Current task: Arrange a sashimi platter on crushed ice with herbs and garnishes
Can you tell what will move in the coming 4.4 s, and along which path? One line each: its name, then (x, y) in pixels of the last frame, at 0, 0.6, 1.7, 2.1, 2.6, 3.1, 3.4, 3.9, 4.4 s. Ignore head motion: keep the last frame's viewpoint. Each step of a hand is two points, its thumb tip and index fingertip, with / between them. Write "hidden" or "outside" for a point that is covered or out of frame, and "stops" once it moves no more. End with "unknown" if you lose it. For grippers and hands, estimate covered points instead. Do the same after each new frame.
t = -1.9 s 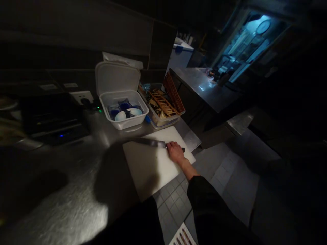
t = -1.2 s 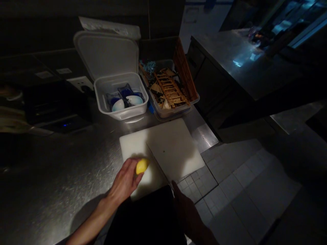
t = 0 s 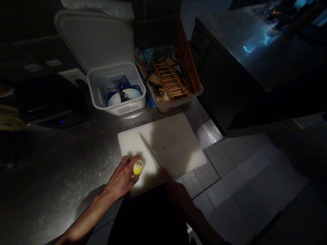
kitchen knife with dark handle: (155, 159) (153, 171) (163, 155) (150, 166) (144, 169) (149, 153) (151, 144) (165, 172) (161, 175)
yellow lemon: (137, 167) (140, 163) (138, 157) (133, 159) (133, 158) (132, 158) (136, 153) (139, 159) (141, 160)
cut lemon half: hidden hidden hidden hidden hidden (138, 152) (153, 140) stops
left hand: (138, 172)/(142, 157) (142, 167)/(140, 158) (137, 160)/(138, 148) (134, 163)/(131, 155) (134, 161)/(130, 157) (135, 160)/(132, 152) (134, 156)/(137, 146) (138, 165)/(140, 155) (142, 163)/(142, 156)
right hand: (168, 184)/(164, 170) (175, 207)/(163, 187) (175, 180)/(171, 165) (170, 203)/(162, 182) (158, 210)/(158, 194) unknown

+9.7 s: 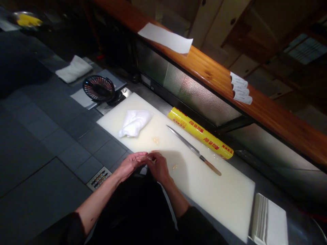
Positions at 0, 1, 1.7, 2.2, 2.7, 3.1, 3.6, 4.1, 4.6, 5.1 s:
thin lemon slice: (139, 159) (145, 153) (145, 151) (145, 154) (140, 151) (143, 148) (147, 149) (139, 146) (145, 144) (143, 144)
thin lemon slice: (175, 167) (175, 167) (171, 164) (149, 152) (141, 151) (145, 147) (148, 148) (140, 145) (146, 144) (144, 144)
pale pink sashimi slices: (148, 157) (149, 151) (155, 151) (155, 152) (154, 153) (147, 152) (150, 148) (140, 145) (146, 145) (144, 144)
left hand: (146, 163)/(148, 155) (148, 152)/(146, 150) (145, 154)/(146, 148) (150, 153)/(151, 151) (143, 151)/(143, 149) (144, 156)/(146, 146) (150, 149)/(150, 146) (142, 151)/(143, 143) (148, 146)/(149, 142) (145, 148)/(146, 142)
right hand: (148, 159)/(147, 158) (152, 150)/(151, 148) (174, 164)/(172, 164) (152, 153)/(150, 153) (158, 155)/(158, 154) (150, 154)/(148, 152) (156, 149)/(155, 147) (156, 142)/(155, 142) (152, 144)/(150, 144) (158, 152)/(157, 151)

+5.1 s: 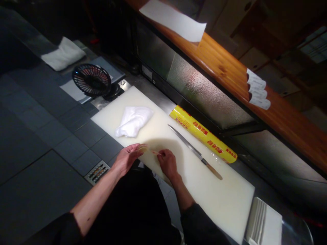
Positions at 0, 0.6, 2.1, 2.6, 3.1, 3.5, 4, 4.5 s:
thin lemon slice: (142, 148) (155, 150) hidden hidden hidden hidden hidden hidden
thin lemon slice: (143, 147) (156, 149) hidden hidden hidden hidden hidden hidden
pale pink sashimi slices: (143, 148) (157, 150) hidden hidden hidden hidden hidden hidden
left hand: (145, 153)/(145, 145) (157, 160)/(154, 144) unknown

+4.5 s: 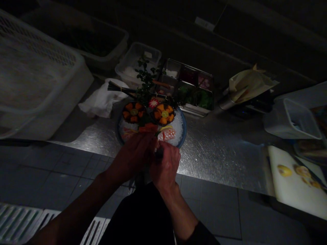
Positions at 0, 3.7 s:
pale pink sashimi slices: (157, 146) (154, 139)
right hand: (155, 152)/(159, 142) (225, 100)/(220, 105)

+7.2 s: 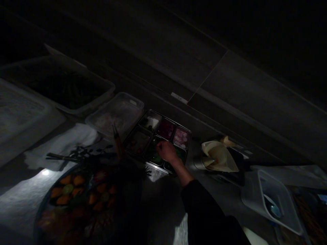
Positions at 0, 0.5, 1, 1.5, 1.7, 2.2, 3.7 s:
small green garnish leaves: (156, 147) (185, 148) (190, 144) (183, 150) (170, 147) (153, 197) outside
right hand: (158, 147)/(155, 149) (187, 143)/(183, 143) (192, 147)/(186, 151) (184, 154)/(179, 155) (173, 151)/(169, 148) (133, 218)/(131, 213) outside

